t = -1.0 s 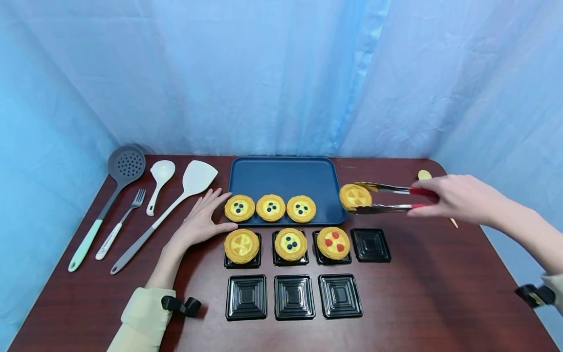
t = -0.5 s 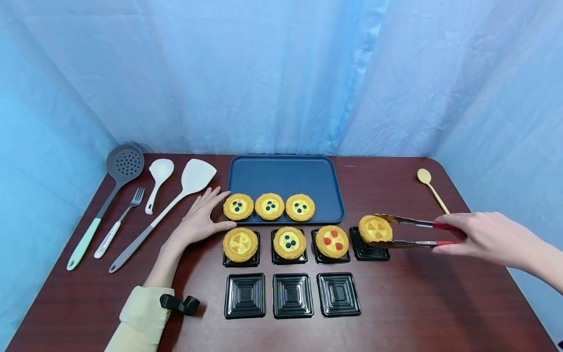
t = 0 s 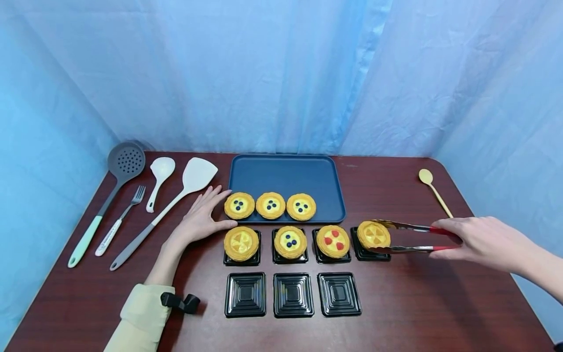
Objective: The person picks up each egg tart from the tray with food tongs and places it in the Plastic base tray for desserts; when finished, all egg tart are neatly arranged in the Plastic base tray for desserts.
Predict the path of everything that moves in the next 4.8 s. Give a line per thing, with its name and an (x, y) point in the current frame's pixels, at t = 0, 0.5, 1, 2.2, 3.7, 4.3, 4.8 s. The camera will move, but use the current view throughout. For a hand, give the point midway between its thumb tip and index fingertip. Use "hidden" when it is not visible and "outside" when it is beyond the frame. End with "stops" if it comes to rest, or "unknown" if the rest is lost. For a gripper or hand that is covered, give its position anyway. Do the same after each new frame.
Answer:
metal tongs with red handles: (419, 239) (418, 238) (417, 239) (419, 237) (335, 200) stops
right hand: (434, 244) (433, 244) (433, 245) (433, 242) (350, 202) stops

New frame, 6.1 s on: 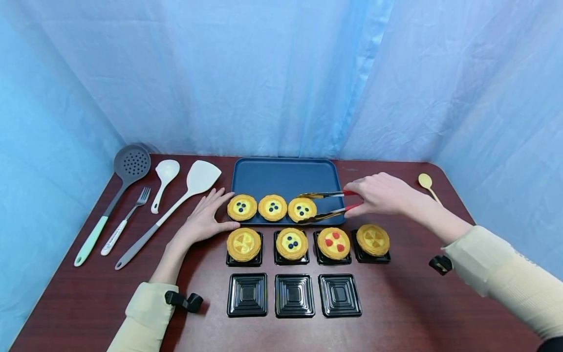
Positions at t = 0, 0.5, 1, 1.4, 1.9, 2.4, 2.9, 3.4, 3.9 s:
metal tongs with red handles: (335, 203) (335, 203) (336, 194) (329, 200) (298, 249) (286, 267) stops
blueberry egg tart: (302, 209) (302, 210) (302, 201) (291, 209) (261, 265) (249, 289) stops
right hand: (349, 206) (350, 206) (352, 198) (346, 204) (318, 245) (304, 263) stops

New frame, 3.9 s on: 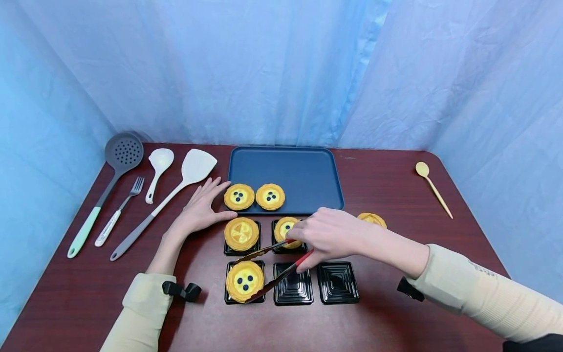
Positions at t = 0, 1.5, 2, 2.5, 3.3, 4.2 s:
metal tongs with red handles: (282, 257) (304, 188) stops
right hand: (300, 255) (318, 190) stops

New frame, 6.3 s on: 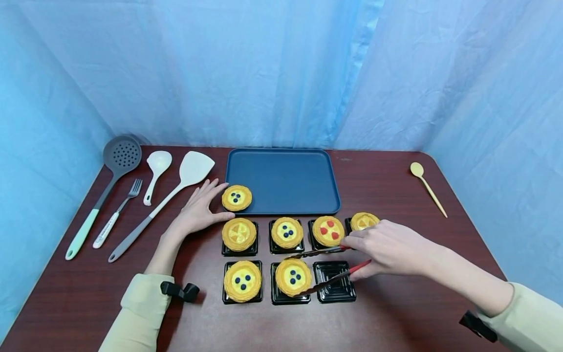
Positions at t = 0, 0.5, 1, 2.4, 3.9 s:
metal tongs with red handles: (336, 263) (336, 263) (336, 264) (337, 264) (270, 185)
right hand: (349, 262) (348, 263) (349, 264) (351, 261) (283, 184)

